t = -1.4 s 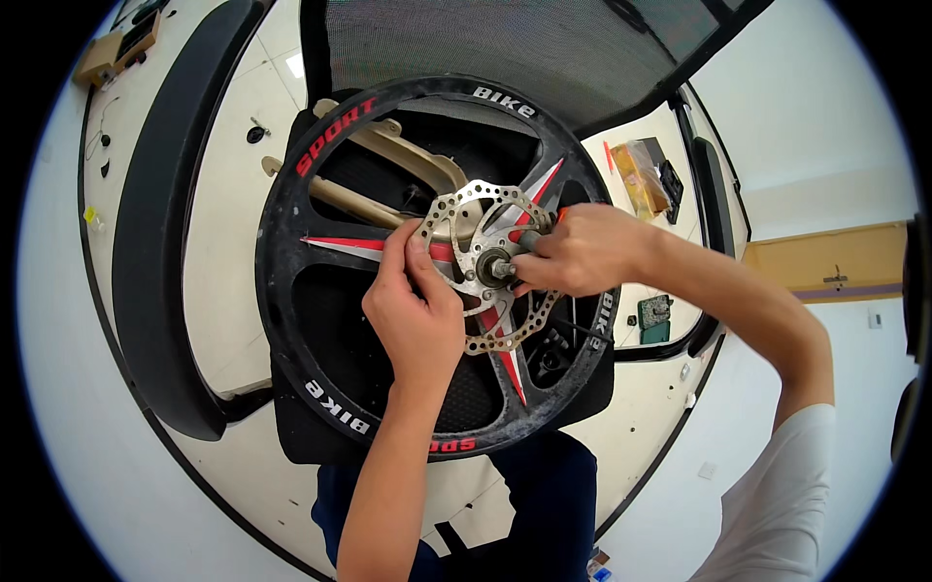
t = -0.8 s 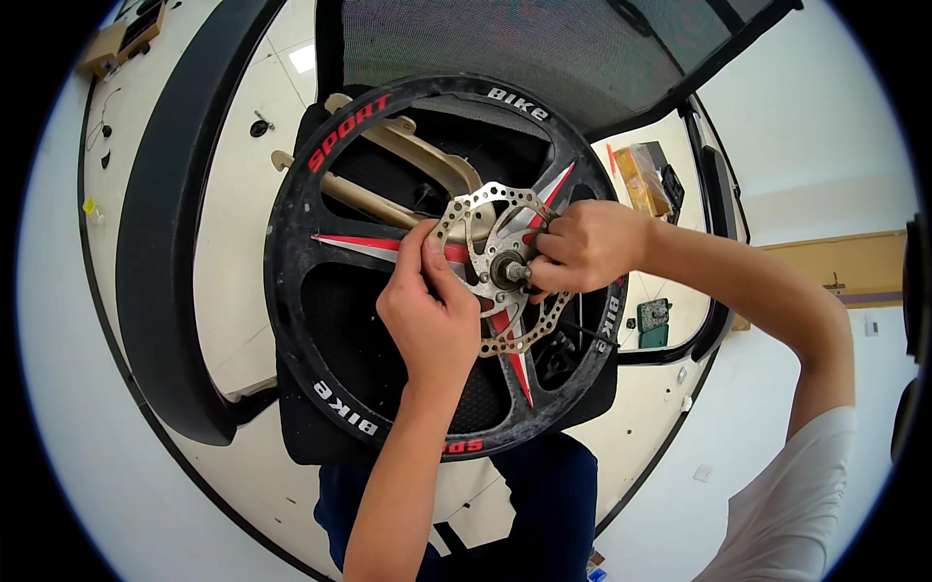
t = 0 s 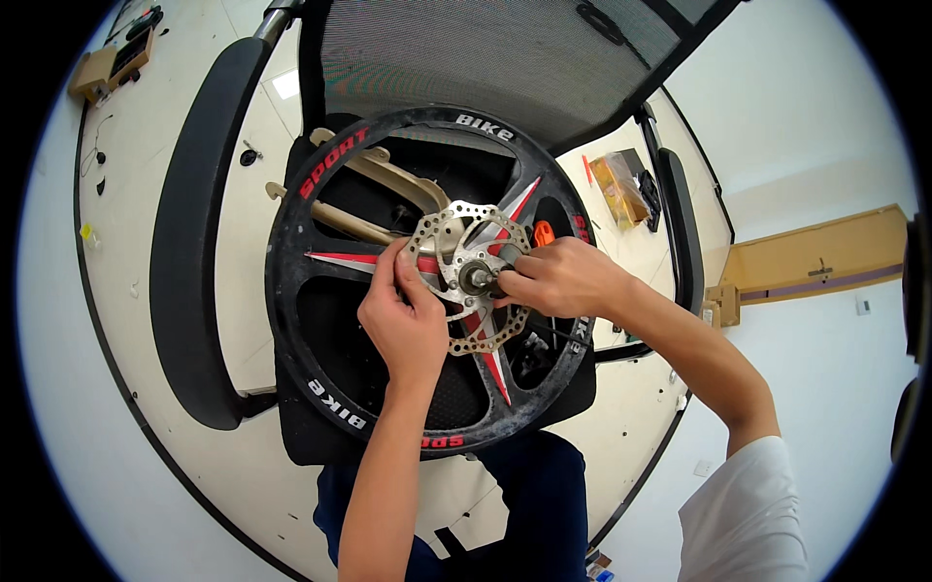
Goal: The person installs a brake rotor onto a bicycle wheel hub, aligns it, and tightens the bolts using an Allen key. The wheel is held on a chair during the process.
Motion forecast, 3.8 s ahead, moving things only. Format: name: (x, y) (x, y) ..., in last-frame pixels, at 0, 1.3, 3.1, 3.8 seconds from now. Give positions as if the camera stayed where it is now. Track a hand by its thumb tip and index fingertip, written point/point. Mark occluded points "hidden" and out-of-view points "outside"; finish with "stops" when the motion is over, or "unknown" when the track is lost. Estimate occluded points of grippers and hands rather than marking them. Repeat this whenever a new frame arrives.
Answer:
black Allen key: (511, 258) (492, 303) (530, 283) (555, 313)
left hand: (407, 255)/(409, 243) (419, 256)/(419, 238) (419, 250)/(423, 242) (420, 275)/(421, 264)
right hand: (502, 306)/(524, 282) (491, 321)/(505, 317) (517, 300)/(520, 302) (484, 308)/(493, 308)

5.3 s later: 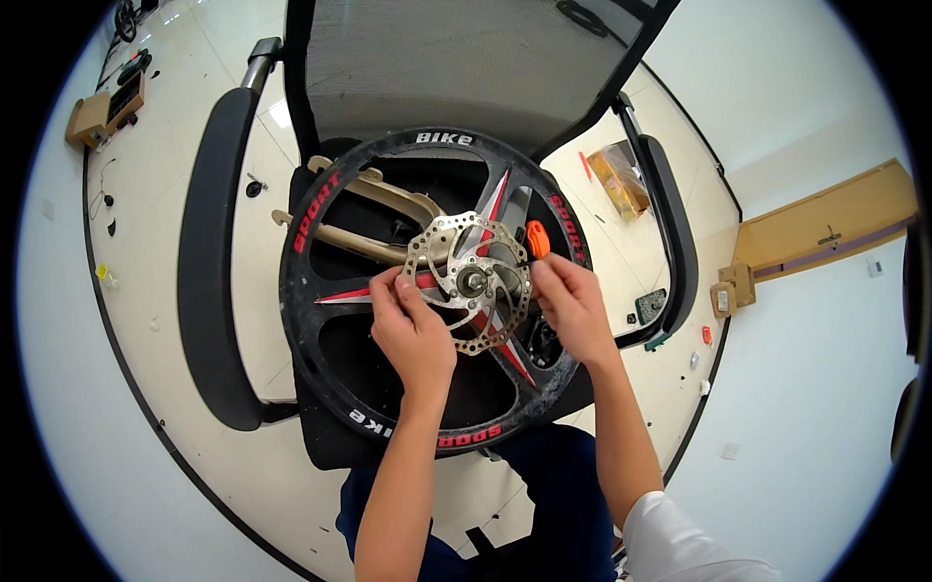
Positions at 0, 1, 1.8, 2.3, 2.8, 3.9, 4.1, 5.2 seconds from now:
black Allen key: (521, 268) (546, 304) (539, 307) (543, 313) (541, 310) (541, 319) (547, 318) (510, 292)
left hand: (401, 277)/(404, 274) (399, 287)/(408, 287) (407, 286)/(412, 288) (420, 277)/(429, 282) (421, 279)/(429, 283) (428, 283)/(438, 279) (427, 284)/(436, 278) (418, 291)/(426, 285)
right hand: (535, 267)/(535, 290) (491, 308)/(498, 318) (471, 303)/(478, 315) (463, 291)/(459, 318) (482, 286)/(471, 313) (483, 281)/(466, 297) (483, 279)/(468, 292) (470, 293)/(481, 302)

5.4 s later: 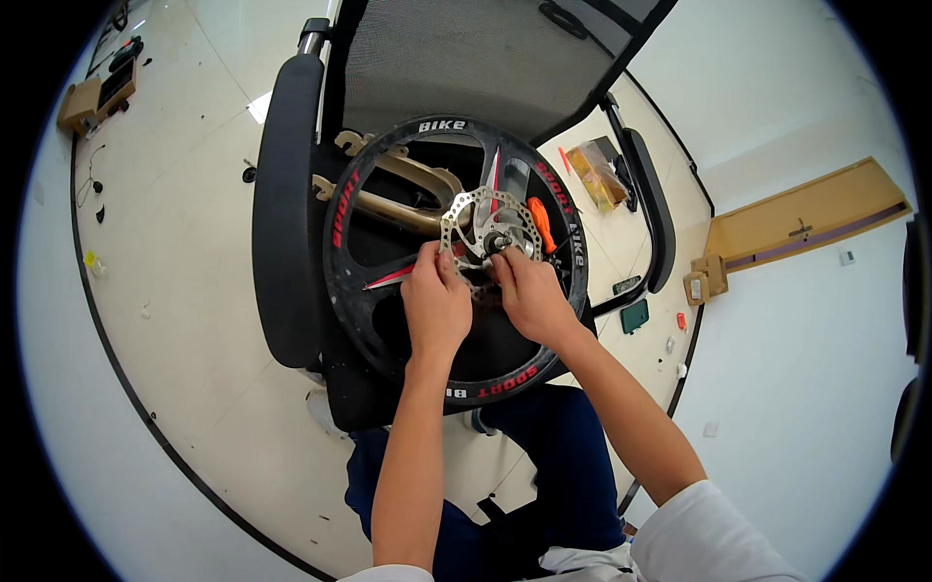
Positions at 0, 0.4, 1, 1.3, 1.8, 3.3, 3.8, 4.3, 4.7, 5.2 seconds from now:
black Allen key: (533, 258) (551, 249) (548, 254) (548, 254) (543, 260) (522, 237) (550, 249) (549, 250) (511, 252) (522, 218)
right hand: (493, 258)/(500, 268) (498, 266)/(508, 263) (518, 264)/(520, 269) (513, 265)/(515, 269) (503, 270)/(508, 273) (528, 242)/(529, 245) (514, 260)/(519, 258) (514, 259)/(521, 256) (526, 265)/(517, 252) (526, 215)/(530, 217)

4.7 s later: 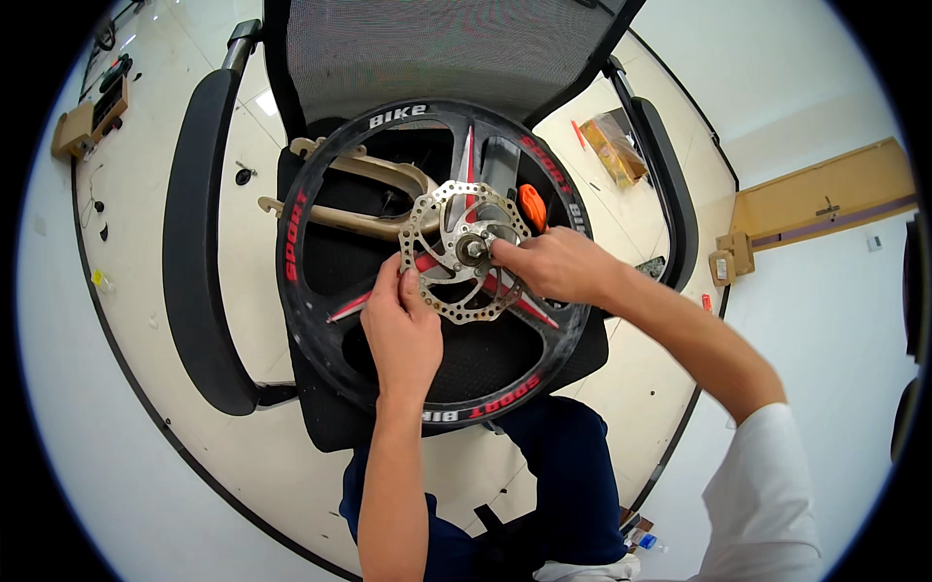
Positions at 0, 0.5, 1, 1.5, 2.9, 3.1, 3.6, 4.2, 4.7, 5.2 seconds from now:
black Allen key: (498, 255) (506, 215) (490, 234) (494, 238) (557, 218) (543, 195) (541, 181) (549, 184) (531, 175) (488, 197)
left hand: (410, 269)/(412, 255) (404, 272)/(405, 256) (410, 270)/(411, 256) (411, 270)/(413, 255) (398, 273)/(399, 261) (386, 271)/(377, 260) (493, 299)/(493, 276) (604, 357)/(620, 332) (476, 222)/(482, 199) (499, 200)/(488, 173)
right hand: (516, 269)/(504, 254) (509, 213)/(516, 214) (492, 230)/(500, 240) (499, 249)/(504, 236) (570, 197)/(550, 220) (567, 175)/(541, 200) (550, 161)/(528, 183) (566, 160)/(544, 176) (542, 181)/(521, 182) (495, 219)/(489, 205)

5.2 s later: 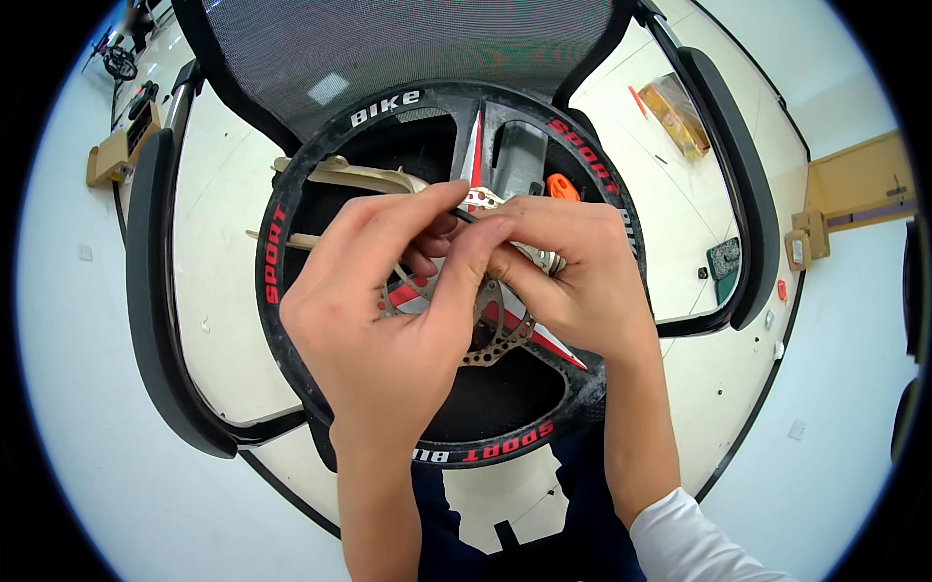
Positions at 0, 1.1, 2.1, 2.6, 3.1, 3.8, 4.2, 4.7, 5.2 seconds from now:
silver brake rotor: (475, 287) (475, 287) (477, 272) (477, 272) (477, 268) stops
black Allen key: (466, 217) (523, 213) (503, 246) (512, 236) (500, 252) (518, 266) (516, 263) (522, 261) (566, 280)
left hand: (475, 224)/(452, 186) (492, 217)/(515, 195) (415, 291)/(388, 262) (415, 290)/(392, 263) (419, 288)/(398, 264) (420, 285)/(399, 260) stops
right hand: (486, 244)/(478, 223) (498, 240)/(485, 216) (523, 258)/(514, 242) (533, 250)/(508, 242) (526, 275)/(506, 246) (526, 286)/(540, 272) (538, 287)/(538, 270) (544, 287)/(537, 266) (513, 289)/(532, 288)

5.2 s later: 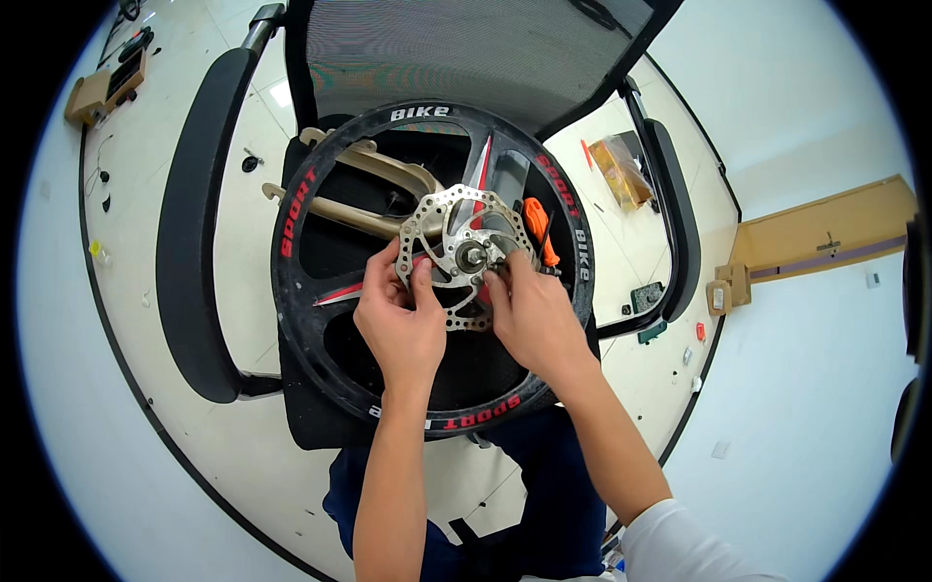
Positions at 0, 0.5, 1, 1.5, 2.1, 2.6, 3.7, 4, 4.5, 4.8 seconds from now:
black Allen key: (539, 272) (536, 248) (539, 250) (538, 249) (532, 268) (468, 276) (482, 268) (488, 277) (471, 307) (463, 314)
left hand: (426, 261)/(408, 239) (427, 261)/(408, 239) (428, 262)/(410, 240) (429, 262)/(412, 243) (430, 258)/(417, 240) (432, 257)/(416, 241) (460, 289)/(473, 261) (461, 281)/(468, 263) (452, 279)/(462, 263) (451, 279)/(463, 262)
right hand: (497, 276)/(510, 278) (517, 284)/(527, 273) (505, 289)/(507, 275) (495, 296)/(509, 284) (484, 285)/(496, 296) (473, 280)/(481, 280) (477, 290)/(486, 284) (492, 286)/(503, 282) (476, 347)/(486, 329) (468, 391)/(462, 353)

